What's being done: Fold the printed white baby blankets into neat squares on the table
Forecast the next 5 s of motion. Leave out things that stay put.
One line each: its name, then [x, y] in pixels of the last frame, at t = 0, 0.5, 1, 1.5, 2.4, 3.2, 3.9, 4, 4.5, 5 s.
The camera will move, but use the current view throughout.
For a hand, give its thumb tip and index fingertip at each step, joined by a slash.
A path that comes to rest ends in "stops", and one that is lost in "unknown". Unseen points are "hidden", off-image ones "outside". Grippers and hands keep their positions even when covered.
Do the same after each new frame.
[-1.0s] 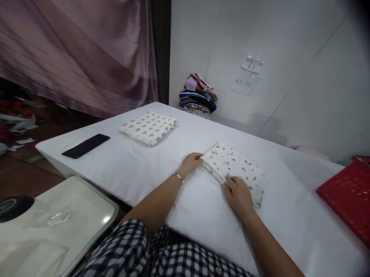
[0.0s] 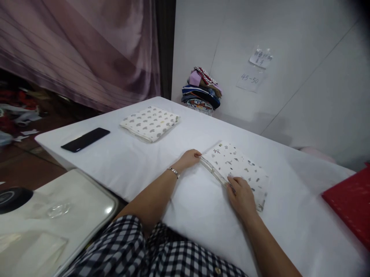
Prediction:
white baby blanket with small mixed prints: [236, 165] [236, 165] [236, 166] [235, 166] [236, 168] [237, 167] [236, 167] [235, 168] [244, 176] [245, 175]
left hand: [199, 160]/[201, 157] [199, 160]/[202, 161] [201, 161]/[203, 161] [199, 159]/[201, 160] [213, 169]/[213, 173] [214, 172]/[218, 172] [203, 164]/[211, 161] [202, 164]/[210, 161] [214, 187]/[218, 180] [209, 181]/[214, 178]
right hand: [228, 185]/[227, 178] [229, 185]/[227, 179] [229, 184]/[227, 178] [228, 185]/[228, 178] [227, 185]/[227, 177] [227, 185]/[227, 179] [248, 204]/[242, 189] [252, 207]/[244, 191] [280, 217]/[268, 200] [233, 193]/[228, 186]

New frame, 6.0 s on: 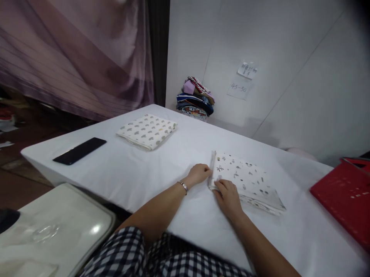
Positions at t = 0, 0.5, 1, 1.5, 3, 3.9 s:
left hand: [211, 171]/[210, 174] [213, 156]/[212, 152] [213, 151]/[214, 150] [218, 152]/[218, 148] [231, 182]/[231, 175] [230, 182]/[232, 175]
right hand: [216, 190]/[214, 183] [217, 189]/[213, 183] [216, 189]/[211, 183] [216, 189]/[212, 183] [279, 198]/[286, 208] [278, 211]/[281, 217]

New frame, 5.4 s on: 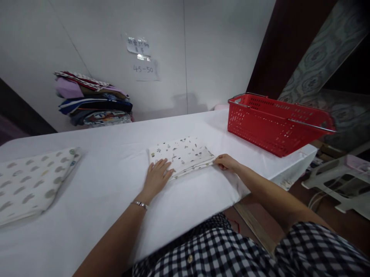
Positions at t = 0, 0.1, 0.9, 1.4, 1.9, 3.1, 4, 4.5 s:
left hand: [171, 170]/[171, 164] [171, 170]/[171, 164] [172, 170]/[172, 164] [172, 170]/[172, 164] [177, 178]/[177, 169] [176, 178]/[177, 169] [189, 177]/[189, 163] [188, 179]/[188, 165]
right hand: [213, 163]/[217, 163] [213, 163]/[217, 163] [209, 156]/[214, 158] [209, 159]/[214, 161] [208, 157]/[214, 161] [213, 162]/[209, 161] [215, 163]/[209, 161] [192, 159]/[189, 147]

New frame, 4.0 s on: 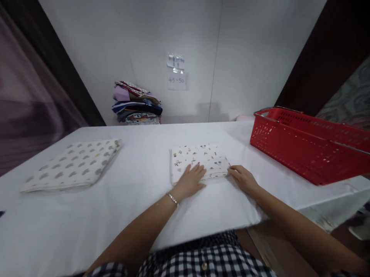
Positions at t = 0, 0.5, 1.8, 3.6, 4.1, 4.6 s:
white baby blanket with small mixed prints: [199, 162] [197, 161] [200, 163] [193, 167] [192, 174] [192, 174]
left hand: [206, 182]/[207, 169] [204, 185]/[206, 170] [189, 165]/[185, 158] [164, 167]/[159, 162] [157, 155]/[156, 158] [162, 177]/[166, 180]
right hand: [234, 174]/[227, 171] [212, 165]/[210, 153] [207, 155]/[209, 149] unknown

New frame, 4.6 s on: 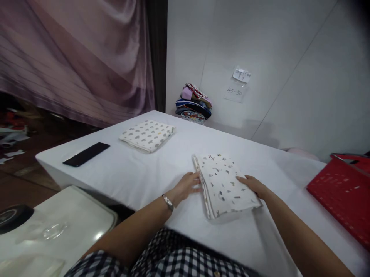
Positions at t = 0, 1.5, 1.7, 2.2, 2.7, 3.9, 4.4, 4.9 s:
white baby blanket with small mixed prints: [225, 182] [232, 184] [232, 183] [232, 185] stops
left hand: [202, 171]/[202, 175] [214, 173]/[208, 167] [213, 171]/[210, 169] [211, 172]/[211, 171] [211, 174]/[209, 176] [212, 177]/[209, 178] [212, 177]/[209, 170] [217, 172]/[213, 173]
right hand: [237, 176]/[240, 177] [217, 180]/[216, 172] [216, 181]/[214, 172] [214, 189]/[213, 178] [214, 195]/[212, 185] [207, 206]/[208, 192] [253, 185]/[260, 183] [247, 182]/[248, 185]

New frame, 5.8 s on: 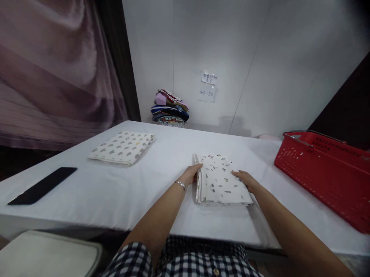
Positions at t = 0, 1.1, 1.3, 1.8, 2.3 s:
white baby blanket with small mixed prints: [220, 178] [223, 174] [225, 174] [234, 182] [250, 182]
left hand: [203, 164]/[202, 169] [220, 165]/[216, 161] [219, 166]/[218, 158] [231, 179]/[225, 162] [228, 179]/[229, 168]
right hand: [231, 172]/[231, 172] [224, 170]/[223, 160] [228, 169]/[226, 160] [232, 177]/[228, 169] [254, 181]/[246, 169]

